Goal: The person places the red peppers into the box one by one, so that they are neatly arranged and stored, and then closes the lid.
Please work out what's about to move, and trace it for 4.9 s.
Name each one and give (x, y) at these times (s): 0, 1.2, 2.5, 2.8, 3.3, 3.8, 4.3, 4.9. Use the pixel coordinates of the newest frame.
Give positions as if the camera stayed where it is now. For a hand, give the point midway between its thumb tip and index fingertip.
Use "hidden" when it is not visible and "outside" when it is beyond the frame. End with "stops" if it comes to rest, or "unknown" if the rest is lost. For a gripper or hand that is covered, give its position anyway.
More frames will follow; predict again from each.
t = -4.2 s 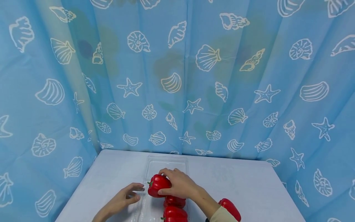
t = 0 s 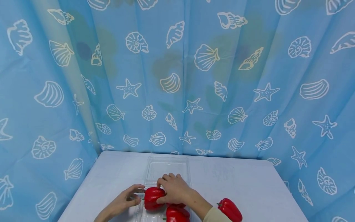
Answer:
red bell pepper: (230, 210) (230, 210) (230, 210) (229, 210) (228, 210) (226, 207) (221, 201) (214, 197)
right hand: (162, 192) (206, 183) (226, 204) (226, 204) (225, 203) (224, 199) (219, 193) (213, 189)

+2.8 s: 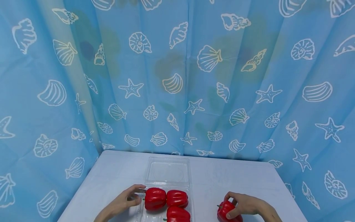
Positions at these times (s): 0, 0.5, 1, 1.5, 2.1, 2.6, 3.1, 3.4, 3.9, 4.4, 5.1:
red bell pepper: (230, 212) (229, 211) (227, 209) (222, 203) (215, 198) (209, 195) (199, 192) (190, 192) (175, 196) (160, 201) (152, 210)
right hand: (227, 205) (226, 205) (225, 201) (220, 195) (214, 191) (208, 188) (198, 185) (190, 186) (174, 190) (163, 196) (154, 207)

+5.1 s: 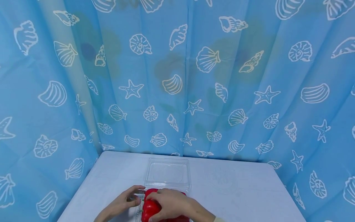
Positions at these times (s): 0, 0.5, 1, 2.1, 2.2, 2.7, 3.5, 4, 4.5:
right hand: (154, 207) (154, 211) (156, 211) (159, 212) (159, 212) (158, 213) (160, 215) (168, 192) (193, 172)

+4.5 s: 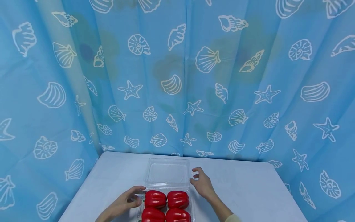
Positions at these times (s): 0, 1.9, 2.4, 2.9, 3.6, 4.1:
clear plastic clamshell box: (167, 192) (166, 201) (167, 205) (167, 205) (168, 203) (168, 202)
right hand: (193, 172) (195, 187) (196, 199) (195, 206) stops

